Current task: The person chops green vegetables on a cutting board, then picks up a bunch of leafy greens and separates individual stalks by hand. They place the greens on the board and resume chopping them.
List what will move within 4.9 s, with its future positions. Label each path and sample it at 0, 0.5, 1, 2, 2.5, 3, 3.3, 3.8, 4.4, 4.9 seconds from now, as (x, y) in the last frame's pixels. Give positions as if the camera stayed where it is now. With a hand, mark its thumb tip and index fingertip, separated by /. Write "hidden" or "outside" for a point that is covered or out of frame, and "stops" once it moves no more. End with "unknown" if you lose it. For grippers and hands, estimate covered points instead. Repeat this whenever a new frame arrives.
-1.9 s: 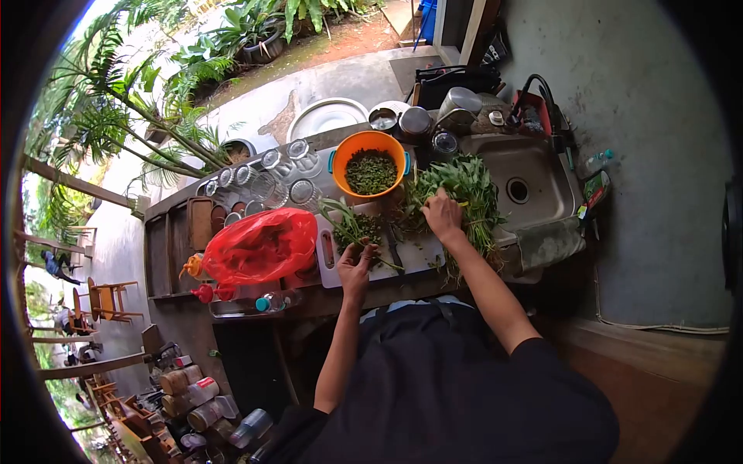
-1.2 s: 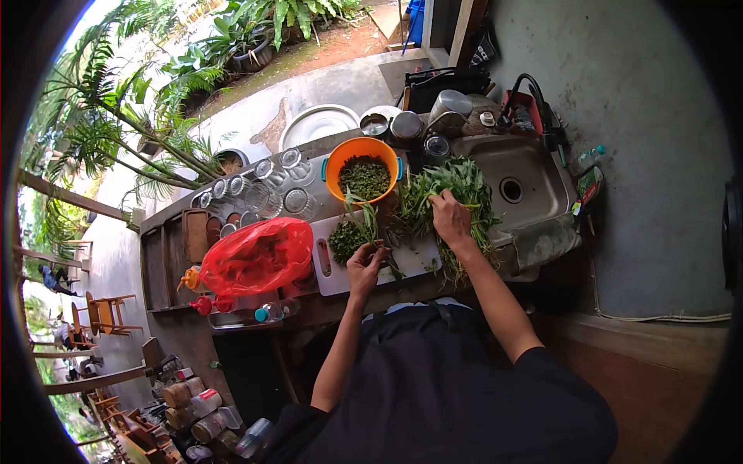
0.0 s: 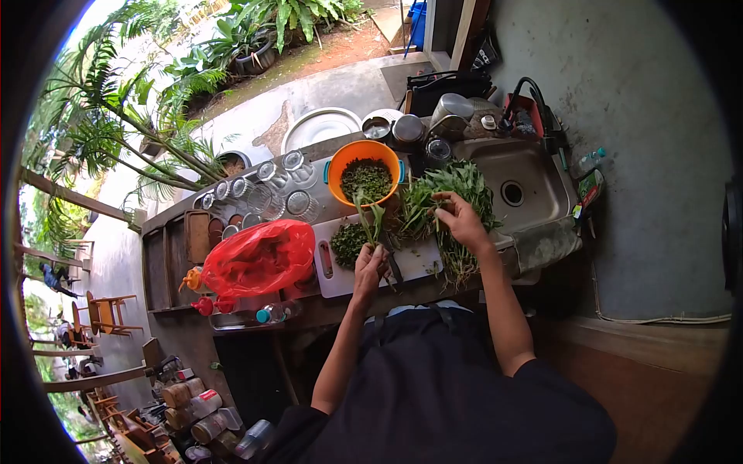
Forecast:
small bunch of leafy green stalks: (374, 232) (378, 229) (366, 233) (356, 241) (359, 242) (361, 246) (361, 246) (363, 247) (360, 250) (354, 251)
left hand: (382, 245)/(382, 243) (391, 239)/(396, 242) (372, 236)/(373, 237) (356, 245)/(359, 244) (362, 249)/(367, 250) (366, 259)/(368, 259) (365, 261)/(368, 262) (362, 260)/(366, 262) (355, 263)/(363, 265) (352, 257)/(356, 254)
right hand: (438, 208)/(434, 196) (405, 245)/(398, 228) (410, 238)/(418, 222) (410, 236)/(409, 234) (409, 217)/(413, 207) (397, 218)/(394, 221) (397, 220)/(392, 222) (390, 245)/(390, 239) (407, 204)/(408, 200) (374, 256)/(377, 253)

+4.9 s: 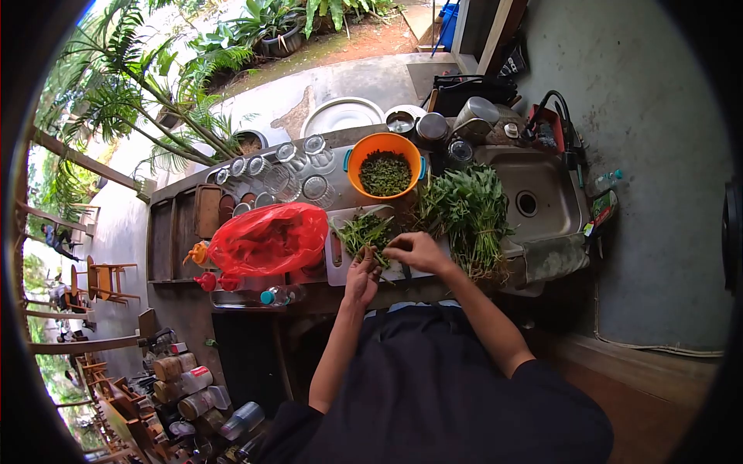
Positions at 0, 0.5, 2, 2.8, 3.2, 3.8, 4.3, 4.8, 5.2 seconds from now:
small bunch of leafy green stalks: (368, 241) (367, 245) (355, 258) (350, 262) (350, 264) (350, 264) (348, 266) (345, 269) (342, 272)
left hand: (365, 247)/(369, 245) (355, 245)/(362, 233) (354, 250)/(364, 240) (360, 255)/(375, 245) (368, 256)/(377, 243) (355, 256)/(350, 240) (348, 259)/(346, 244) (343, 261)/(349, 251) (339, 263)/(337, 258)
right hand: (389, 248)/(391, 247) (389, 255)/(390, 250) (388, 265)/(388, 262) (393, 255)/(391, 254) (381, 268)/(386, 257) (384, 267)/(383, 260) (391, 257)/(385, 254) (383, 264)/(380, 263) (376, 274)/(376, 270)

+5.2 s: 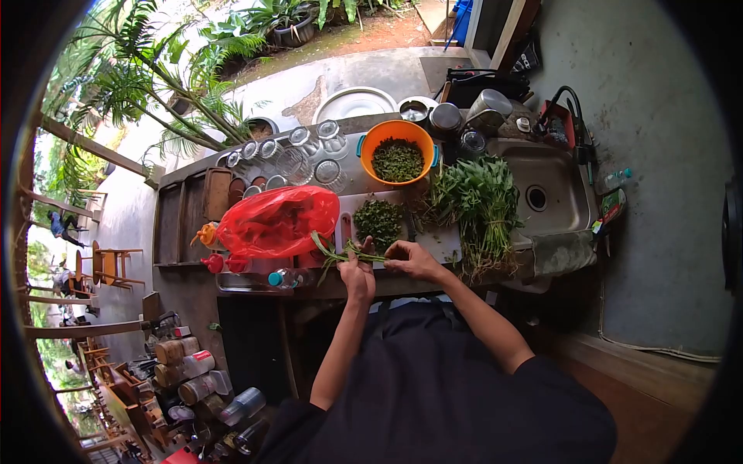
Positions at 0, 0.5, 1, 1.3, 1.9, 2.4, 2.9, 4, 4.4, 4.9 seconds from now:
dark-handled kitchen knife: hidden hidden (412, 240) (412, 240) (417, 229) (408, 256) (398, 235) (396, 243) (397, 255) (395, 255)
small bunch of leafy green stalks: (352, 255) (361, 252) (377, 257) (371, 265) (356, 264) (360, 265) (356, 267) (367, 256) stops
left hand: (349, 247)/(348, 242) (371, 257)/(355, 245) (384, 256)/(382, 250) (375, 263)/(372, 258) (360, 261)/(358, 255) (363, 264)/(361, 258) (361, 265)/(359, 260) (375, 252)/(376, 247) stops
right hand: (387, 258)/(386, 255) (397, 244)/(397, 241) (417, 229)/(425, 237) (431, 235)/(434, 233) (418, 241)/(425, 234) (426, 254)/(421, 249) (415, 234)/(403, 229) (412, 249)/(412, 240) (415, 269)/(411, 253) (417, 272)/(402, 253)

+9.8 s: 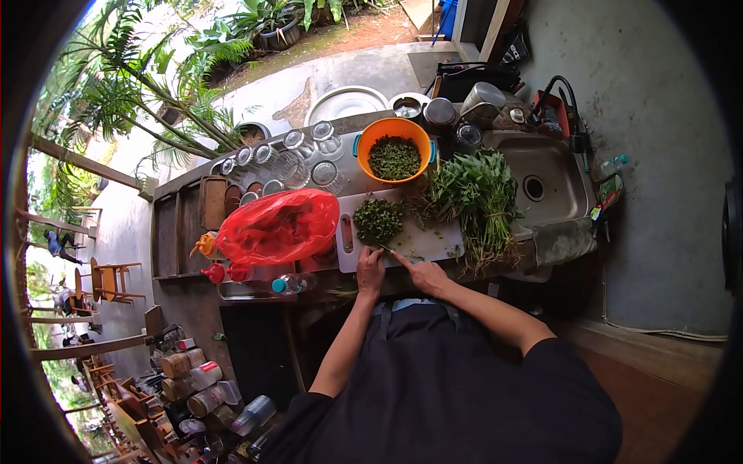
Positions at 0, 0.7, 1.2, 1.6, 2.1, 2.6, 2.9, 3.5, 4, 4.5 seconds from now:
small bunch of leafy green stalks: (375, 255) (346, 293) stops

